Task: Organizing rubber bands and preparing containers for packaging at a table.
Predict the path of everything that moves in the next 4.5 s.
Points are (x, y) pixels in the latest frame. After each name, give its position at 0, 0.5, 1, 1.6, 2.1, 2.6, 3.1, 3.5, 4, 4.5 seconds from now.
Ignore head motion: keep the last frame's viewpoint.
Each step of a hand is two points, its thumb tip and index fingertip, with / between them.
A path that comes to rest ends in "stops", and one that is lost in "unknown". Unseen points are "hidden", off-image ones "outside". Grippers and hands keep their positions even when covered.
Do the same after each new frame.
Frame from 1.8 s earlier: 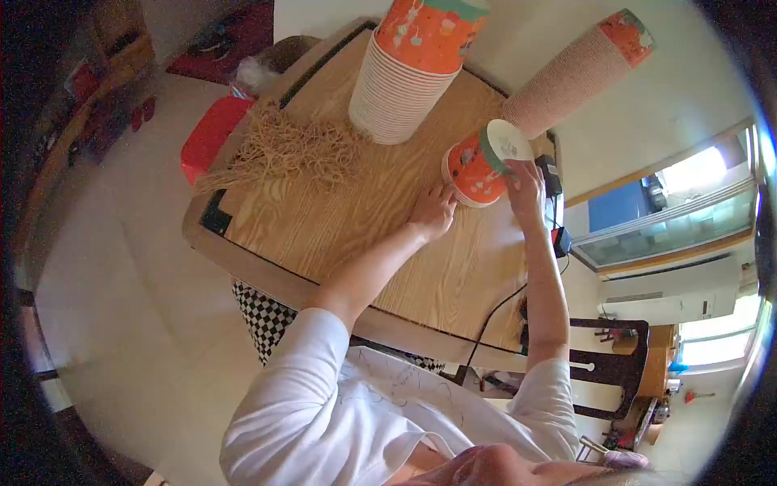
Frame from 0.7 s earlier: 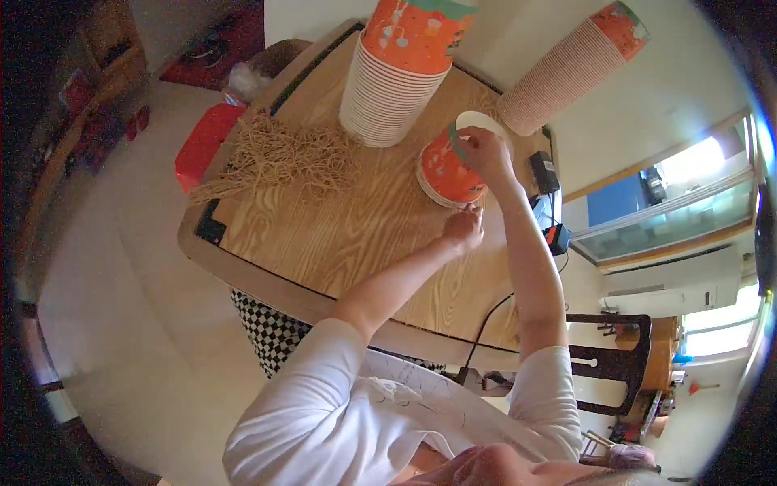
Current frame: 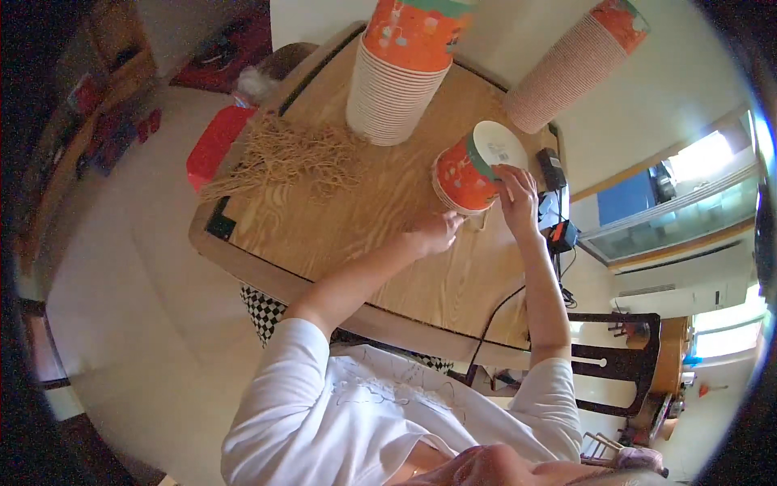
short stack of orange paper buckets: (476, 169) (480, 176) (472, 176) (477, 177) (487, 175) (489, 176) (493, 179) (496, 180) (496, 175) (491, 171)
left hand: (451, 236)/(456, 220) (454, 242)/(457, 238) (463, 230)/(461, 227) (444, 240)/(450, 225) (444, 243)/(449, 237) (444, 200)/(449, 186) (448, 212)/(461, 199) (449, 212)/(462, 197) (457, 220)/(462, 200) (456, 217)/(460, 197)
right hand: (503, 182)/(498, 167) (486, 233)/(487, 223) (479, 236)/(477, 232) (496, 195)/(496, 177) (522, 193)/(518, 176) (509, 186)/(506, 174) (513, 189)/(514, 177) (513, 203)/(517, 195) (464, 211)/(467, 210) (469, 212)/(474, 210)

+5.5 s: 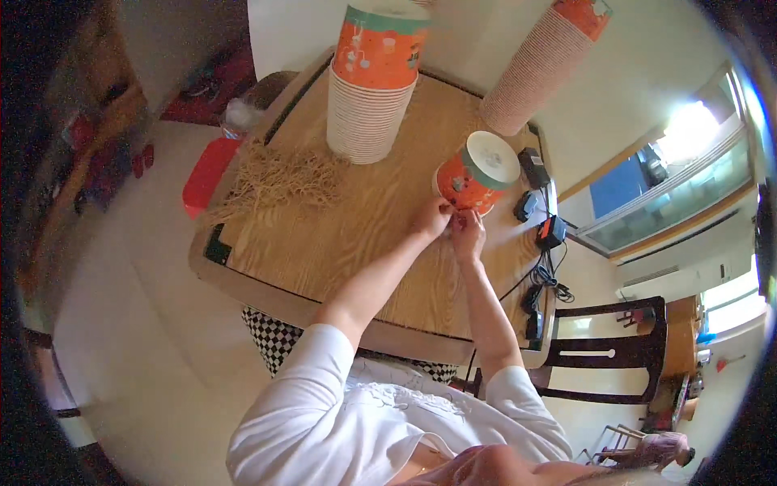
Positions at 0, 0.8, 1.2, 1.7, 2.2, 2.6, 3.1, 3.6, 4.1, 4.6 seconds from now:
short stack of orange paper buckets: (474, 175) (477, 180) (474, 178) (486, 187) (472, 178) (483, 186) (471, 178) (474, 181) (472, 178) (467, 176)
left hand: (450, 208)/(448, 209) (463, 212)/(458, 209) (459, 216)/(455, 215) (469, 221)/(466, 220) (458, 224)/(455, 220) (462, 222)/(461, 222) (451, 217)/(448, 216) (457, 213)/(451, 213) (444, 228)/(442, 222) (447, 211)/(436, 191)
right hand: (455, 217)/(461, 215) (459, 223)/(462, 221) (457, 222)/(459, 219) (499, 195)/(499, 178) (490, 186)/(488, 171) (501, 193)/(498, 179) (490, 186)/(487, 174) (492, 189)/(489, 177) (489, 185)/(486, 173) (479, 178)/(476, 168)

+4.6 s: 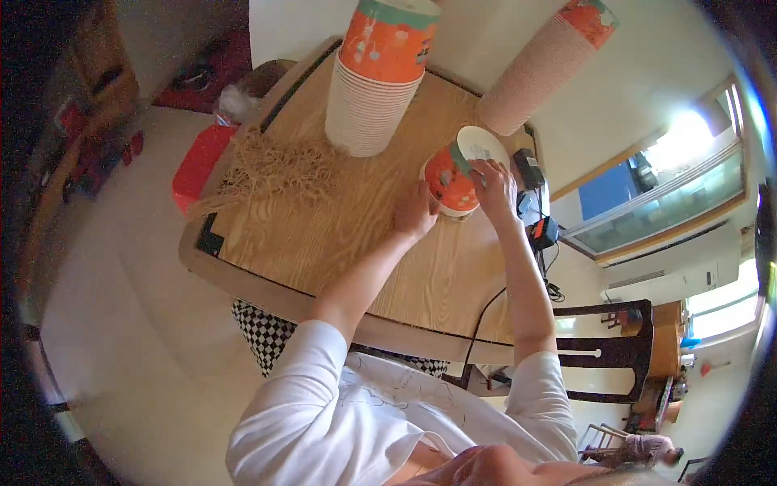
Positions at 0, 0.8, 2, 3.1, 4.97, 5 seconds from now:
left hand: (439, 206)/(429, 185) (429, 206)/(421, 183) (421, 197)/(417, 194) (419, 197)/(420, 193) (380, 126)/(383, 106) (382, 121)/(386, 101)
right hand: (475, 174)/(472, 164) (471, 174)/(467, 161) (464, 163)/(464, 151) (463, 160)/(461, 152) (421, 19)/(422, 15) (422, 19)/(422, 15)

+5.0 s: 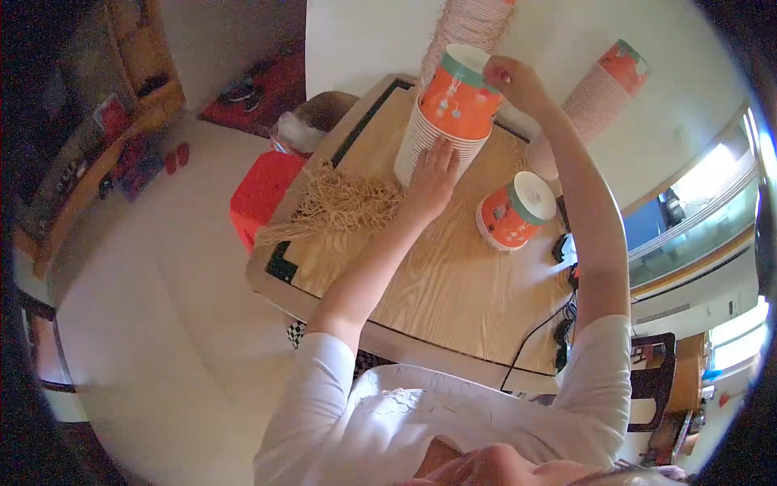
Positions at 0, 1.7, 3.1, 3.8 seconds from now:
orange paper bucket with white inside: (463, 94) (433, 306) (445, 309) (445, 309)
left hand: (451, 171)/(455, 152) (396, 280)/(392, 271) (453, 294)/(449, 289) (447, 360)/(449, 355)
right hand: (489, 80)/(489, 76) (463, 249)/(463, 244) (469, 280)/(476, 252) (473, 339)/(476, 329)

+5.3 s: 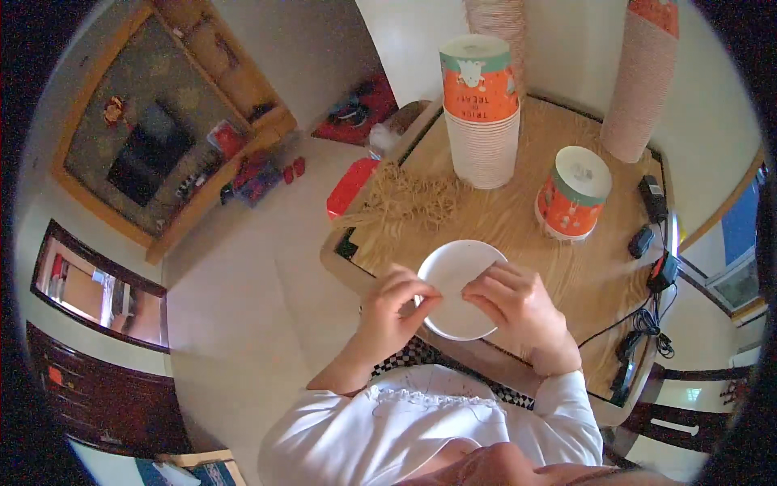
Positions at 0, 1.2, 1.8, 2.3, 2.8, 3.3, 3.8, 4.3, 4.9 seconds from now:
orange paper bucket with white inside: (464, 289) (464, 289) (464, 289) (464, 289) (464, 289) (464, 289) (464, 289) (439, 278) (430, 276)
piece of tan twine: (450, 298) (454, 294) (454, 287) (451, 285) (454, 280) (448, 269) (454, 264) (460, 246) (466, 240)
left hand: (435, 300)/(432, 294) (450, 297)/(446, 293) (449, 293)/(445, 292) (449, 289)/(447, 283) (452, 288)/(448, 283) (445, 270)/(445, 270) (450, 270)/(449, 268) (449, 254)/(446, 251) (455, 252)/(450, 250)
right hand: (473, 307)/(472, 295) (463, 300)/(472, 292) (462, 298)/(466, 285) (464, 292)/(469, 283) (459, 286)/(470, 282) (458, 275)/(453, 256) (464, 269)/(464, 263) (471, 248)/(475, 235) (478, 243)/(478, 240)

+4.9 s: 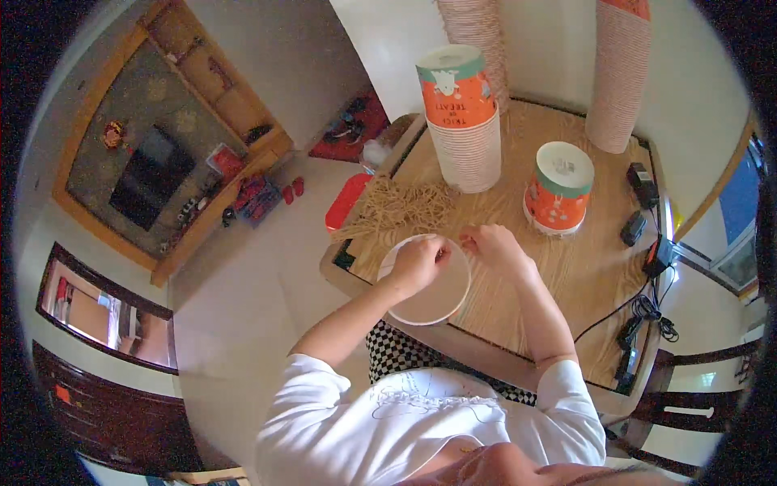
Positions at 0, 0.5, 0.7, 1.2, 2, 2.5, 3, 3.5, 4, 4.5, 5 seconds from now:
orange paper bucket with white inside: (424, 279) (423, 281) (422, 280) (422, 281) (422, 279) (422, 277) (460, 306) (469, 315) (471, 315) stops
piece of tan twine: (455, 242) (453, 242) (451, 242) (451, 241) (449, 240) (444, 242) (455, 247) (458, 254) stops
left hand: (445, 254)/(440, 253) (445, 253)/(440, 252) (448, 251)/(441, 250) (445, 250)/(438, 247) (445, 249)/(439, 247) (443, 245)/(438, 238) (451, 254)/(449, 252) (458, 254)/(461, 259) (462, 259)/(460, 259) (456, 264)/(454, 266) (455, 267)/(452, 267)
right hand: (468, 245)/(468, 241) (466, 248)/(463, 243) (459, 248)/(454, 242) (459, 247)/(456, 244) (455, 249)/(448, 242) (462, 239)/(460, 235) (463, 239)/(463, 235) (461, 248)/(453, 236) (465, 251)/(465, 245) stops

